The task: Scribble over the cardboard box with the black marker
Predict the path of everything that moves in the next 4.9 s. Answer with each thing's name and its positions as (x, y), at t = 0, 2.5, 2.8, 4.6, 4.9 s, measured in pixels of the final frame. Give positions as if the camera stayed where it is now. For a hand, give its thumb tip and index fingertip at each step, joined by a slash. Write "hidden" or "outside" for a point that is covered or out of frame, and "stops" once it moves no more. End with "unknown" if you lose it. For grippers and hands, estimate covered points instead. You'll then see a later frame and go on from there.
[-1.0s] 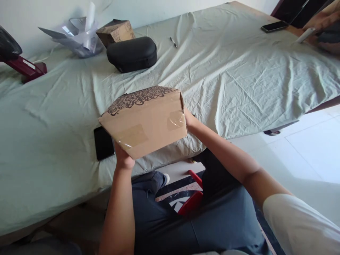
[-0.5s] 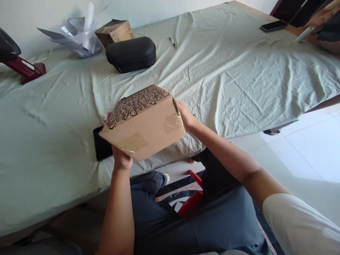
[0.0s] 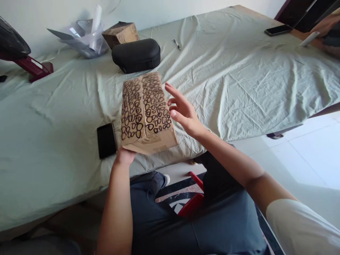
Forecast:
scribbled cardboard box: (147, 113) (152, 115) (147, 112) (143, 120) (149, 124)
left hand: (128, 131)/(137, 123) (123, 125)/(139, 123) (130, 131)/(135, 126) unknown
right hand: (167, 106)/(162, 92) (165, 103)/(167, 95) (163, 110)/(164, 93) (161, 107)/(151, 110) (168, 101)/(156, 116)

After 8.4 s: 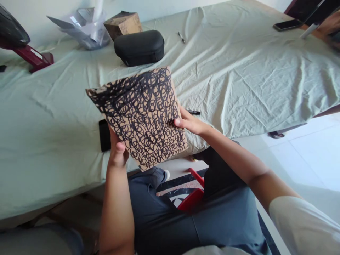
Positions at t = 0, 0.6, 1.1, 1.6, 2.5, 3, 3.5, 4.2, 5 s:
scribbled cardboard box: (143, 115) (148, 118) (144, 115) (139, 115) (142, 116) (144, 116) (129, 104) (140, 104) (138, 102)
black marker: (193, 112) (193, 112) (193, 112) (179, 105) (186, 112) (186, 111) (186, 104) (217, 109) (193, 133)
left hand: (120, 141)/(126, 119) (117, 120)/(137, 117) (126, 121)/(130, 116) (119, 121)/(126, 112) (122, 119)/(129, 112) (131, 122)/(126, 108) (149, 137)/(99, 104) (155, 146)/(128, 121) (156, 133)/(144, 118)
right hand: (173, 126)/(159, 93) (172, 104)/(156, 107) (172, 105)/(169, 102) (178, 107)/(178, 108) (185, 115)/(185, 109) (187, 116)/(186, 104) (179, 102)/(179, 80) (195, 97)/(182, 96) (169, 127)/(168, 124)

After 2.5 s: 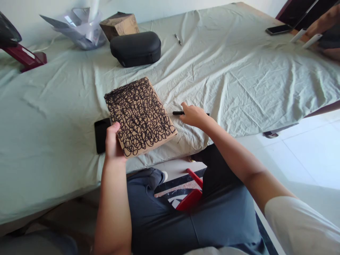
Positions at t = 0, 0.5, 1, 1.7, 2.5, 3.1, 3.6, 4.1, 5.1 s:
scribbled cardboard box: (139, 117) (141, 117) (126, 105) (138, 105) (135, 103) (133, 105) (132, 107) (133, 107) (137, 109)
black marker: (183, 113) (184, 111) (183, 105) (219, 107) (194, 131) (197, 124) (199, 124) (197, 124) (201, 120)
left hand: (119, 120)/(126, 113) (128, 123)/(123, 109) (146, 138)/(95, 105) (152, 147)/(125, 122) (154, 134)/(141, 119) (156, 139)/(148, 117) (154, 136)/(151, 117) (153, 137)/(146, 116) (152, 137)/(147, 118)
right hand: (182, 116)/(182, 109) (185, 116)/(183, 105) (177, 103)/(176, 81) (191, 98)/(179, 97) (167, 128)/(165, 125) (168, 122)/(166, 118) (169, 122)/(165, 119) (167, 123)/(167, 124) (174, 117)/(174, 117)

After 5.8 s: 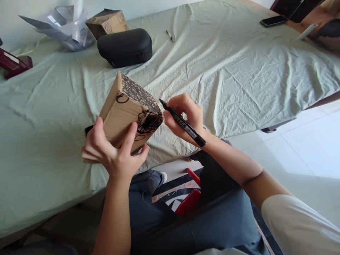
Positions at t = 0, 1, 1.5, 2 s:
scribbled cardboard box: (127, 113) (115, 107) (120, 107) hidden
black marker: (183, 124) (183, 114) (171, 114) (177, 99)
left hand: (144, 142)/(136, 124) (128, 140)/(81, 111) (133, 143)/(86, 111) unknown
right hand: (165, 112)/(166, 112) (185, 117)/(182, 115) (169, 117)/(168, 111) (176, 99)/(176, 103)

